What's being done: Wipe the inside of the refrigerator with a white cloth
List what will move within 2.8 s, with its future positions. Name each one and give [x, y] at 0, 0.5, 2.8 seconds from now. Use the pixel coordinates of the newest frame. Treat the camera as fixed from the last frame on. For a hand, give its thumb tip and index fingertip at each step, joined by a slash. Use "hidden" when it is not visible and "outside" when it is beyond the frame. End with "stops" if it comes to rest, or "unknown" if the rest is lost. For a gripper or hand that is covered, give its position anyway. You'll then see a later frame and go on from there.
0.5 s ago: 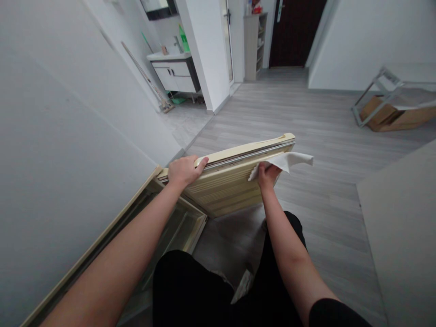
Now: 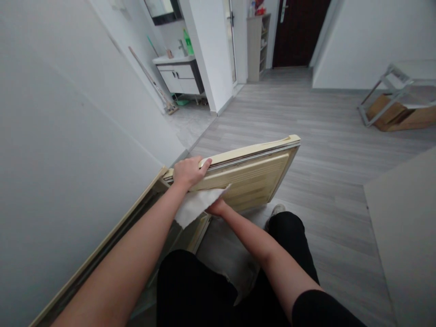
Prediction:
white cloth: [198, 204] hidden [311, 207]
cream refrigerator door: [235, 177] [234, 179] [251, 226]
plastic pack of wipes: [245, 285] [245, 285] outside
left hand: [210, 160]/[201, 166] [210, 161]/[201, 167] outside/[266, 318]

